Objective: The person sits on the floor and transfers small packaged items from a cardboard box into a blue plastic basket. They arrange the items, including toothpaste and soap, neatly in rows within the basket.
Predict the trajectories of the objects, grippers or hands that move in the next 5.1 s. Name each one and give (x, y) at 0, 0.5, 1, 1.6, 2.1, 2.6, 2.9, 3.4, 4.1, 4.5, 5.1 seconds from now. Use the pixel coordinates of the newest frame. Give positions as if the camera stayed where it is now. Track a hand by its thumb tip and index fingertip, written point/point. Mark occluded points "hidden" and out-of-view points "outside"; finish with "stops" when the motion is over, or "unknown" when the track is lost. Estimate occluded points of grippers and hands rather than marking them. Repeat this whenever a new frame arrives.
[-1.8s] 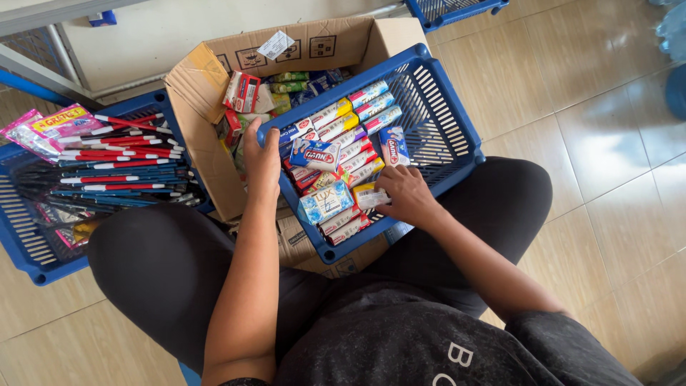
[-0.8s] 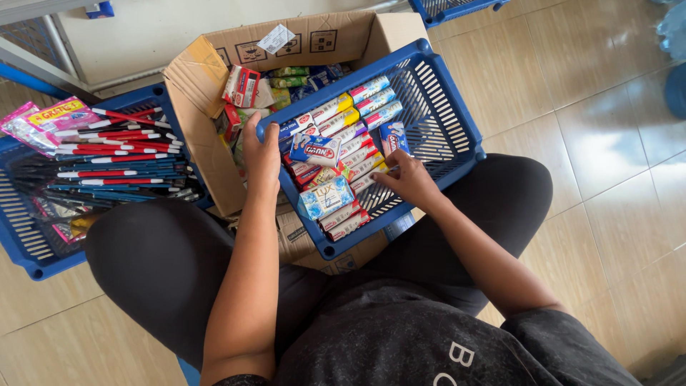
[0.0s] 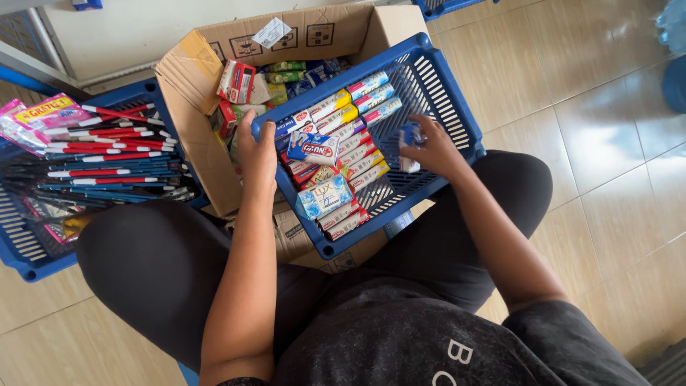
blue Nuvo soap bar: (409, 147) (378, 189) (377, 193) (375, 187) stops
blue Nuvo soap bar: (314, 148) (314, 148) (314, 148) (314, 148) (314, 148) (327, 146) (404, 141) (377, 206) (378, 199) (384, 196) (384, 196)
light blue Lux soap bar: (325, 196) (325, 196) (325, 196) (325, 196) (325, 196) (325, 196) (325, 196) (325, 196) (325, 196) (320, 202) (405, 125)
right hand: (401, 153)/(410, 119) (385, 186)/(395, 171) (383, 200)/(389, 174) (385, 192)/(389, 168) (383, 162)/(382, 148) (333, 158)/(336, 137) (410, 145)/(403, 126) (388, 212)/(371, 198) (376, 189)/(386, 152) (332, 219)/(310, 184) (406, 145)/(411, 112)

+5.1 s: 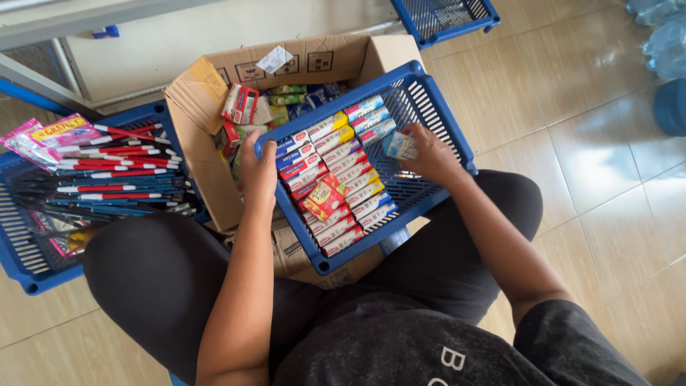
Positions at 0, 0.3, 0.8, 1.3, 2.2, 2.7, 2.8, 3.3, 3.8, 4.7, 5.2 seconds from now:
blue plastic basket of soap bars: (367, 166) (366, 166) (367, 166) (368, 165) (364, 166) (364, 166) (365, 167) (365, 167) (365, 164) (375, 144) (365, 139)
light blue Lux soap bar: (400, 146) (383, 151) (383, 144) stops
red and yellow soap bar: (325, 197) (325, 197) (325, 197) (325, 197) (337, 209) (387, 158) (385, 156) (384, 155) (246, 108) stops
left hand: (271, 141)/(259, 129) (270, 142)/(258, 130) (270, 143)/(258, 131) (271, 142)/(260, 130) (266, 142)/(256, 132) (265, 143)/(256, 131) (266, 144)/(256, 132) (266, 143)/(257, 132) (275, 141)/(258, 129) (292, 170)/(286, 173) (279, 175)/(271, 177)
right hand: (402, 165)/(406, 134) (392, 160)/(386, 139) (393, 151)/(399, 132) (404, 149)/(407, 128) (342, 206)/(341, 187) (396, 161)/(388, 146) (395, 159)/(388, 144) (397, 155)/(401, 136) (433, 139)/(455, 129) (440, 123)/(456, 118) (438, 107)/(453, 109)

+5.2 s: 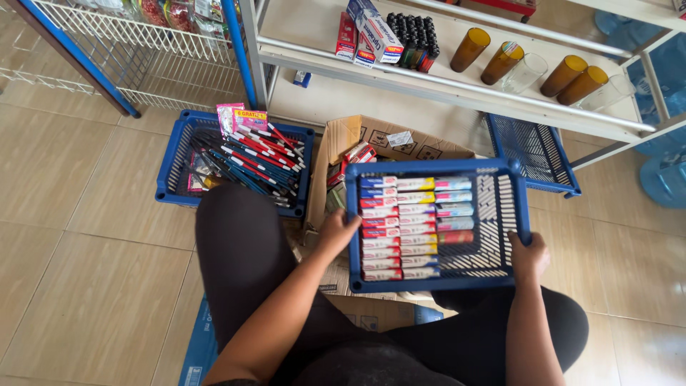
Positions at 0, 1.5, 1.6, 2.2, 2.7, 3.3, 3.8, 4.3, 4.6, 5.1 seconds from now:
blue plastic basket of soap bars: (437, 225) (328, 148) (330, 147) (335, 151) (339, 146) (341, 150) (340, 147) (339, 152) stops
left hand: (360, 216)/(351, 216) (274, 155)/(260, 161) (278, 155)/(268, 159) (278, 157)/(272, 167) (280, 157)/(267, 165) (276, 163)/(261, 179) (272, 141)/(233, 135) (258, 137)/(230, 134) (259, 145)/(233, 147) (272, 139)/(242, 136)
right hand: (508, 231)/(521, 240) (404, 156)/(416, 147) (409, 162)/(421, 147) (418, 190)/(433, 168) (387, 194)/(387, 167) (384, 195)/(382, 177) (381, 195)/(380, 174) (383, 197)/(380, 178) (389, 197)/(385, 179) (383, 199)/(381, 174)

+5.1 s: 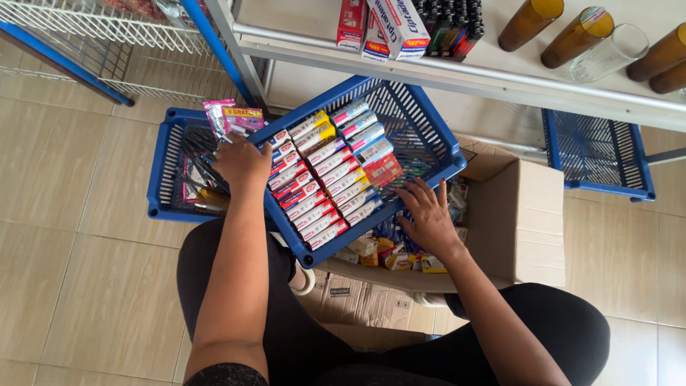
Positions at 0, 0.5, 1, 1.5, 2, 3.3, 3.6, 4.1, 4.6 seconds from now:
purple and white soap bar: hidden hidden hidden hidden hidden (381, 274) (380, 274) (397, 251) (395, 225)
pair of yellow and red soap packs: hidden hidden hidden hidden hidden hidden hidden (449, 262) (421, 237)
left hand: (269, 143)/(234, 139) (375, 202)/(361, 157) (370, 215)/(359, 174) (394, 321)/(386, 271) (380, 314)/(365, 266) (376, 289)/(365, 283) (376, 287)/(365, 282) (394, 265)/(388, 257) (393, 242)/(400, 233)
right hand: (400, 218)/(398, 189) (393, 222)/(392, 189) (436, 230)/(447, 196) (408, 260)/(411, 236) (339, 232)/(342, 214) (398, 272)/(391, 254) (399, 268)/(396, 252) (452, 274)/(453, 249) (435, 236)/(423, 226)

